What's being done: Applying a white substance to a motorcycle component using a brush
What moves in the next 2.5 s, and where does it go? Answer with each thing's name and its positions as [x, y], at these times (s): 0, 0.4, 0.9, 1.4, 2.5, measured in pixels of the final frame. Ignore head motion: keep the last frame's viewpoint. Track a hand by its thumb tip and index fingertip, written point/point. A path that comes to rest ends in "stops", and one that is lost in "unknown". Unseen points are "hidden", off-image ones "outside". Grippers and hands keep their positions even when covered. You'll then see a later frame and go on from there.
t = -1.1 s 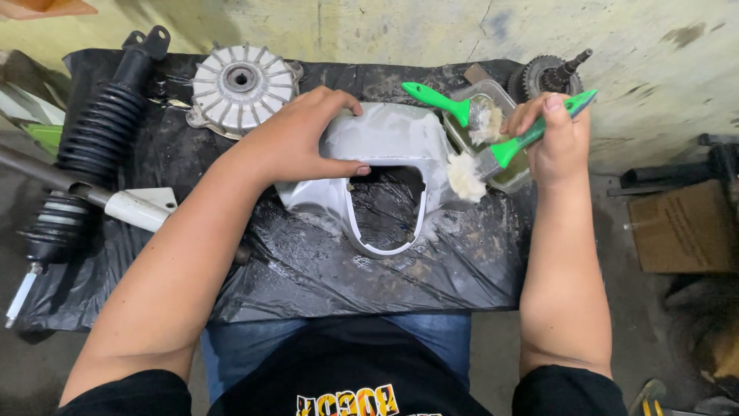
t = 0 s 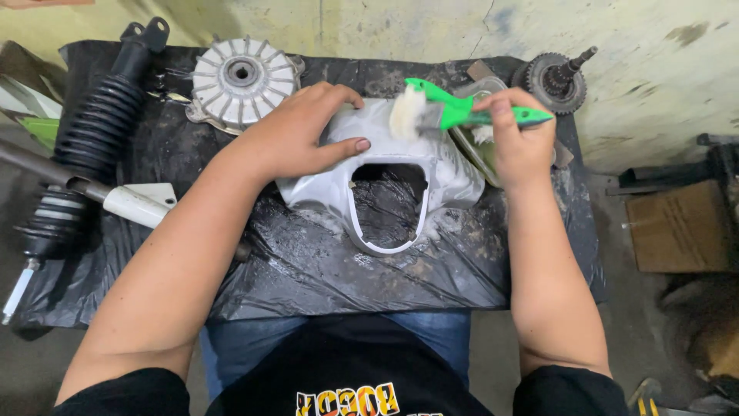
green-handled paintbrush: [468, 114] [485, 112] [433, 98] [408, 82] [370, 80]
left hand: [362, 146]/[361, 106] [341, 114]/[344, 101] [314, 111]/[337, 104] [290, 80]/[307, 73] [269, 34]/[283, 36]
right hand: [495, 97]/[478, 110] [521, 83]/[496, 106] [439, 42]/[433, 86] [406, 25]/[412, 73] [369, 41]/[389, 78]

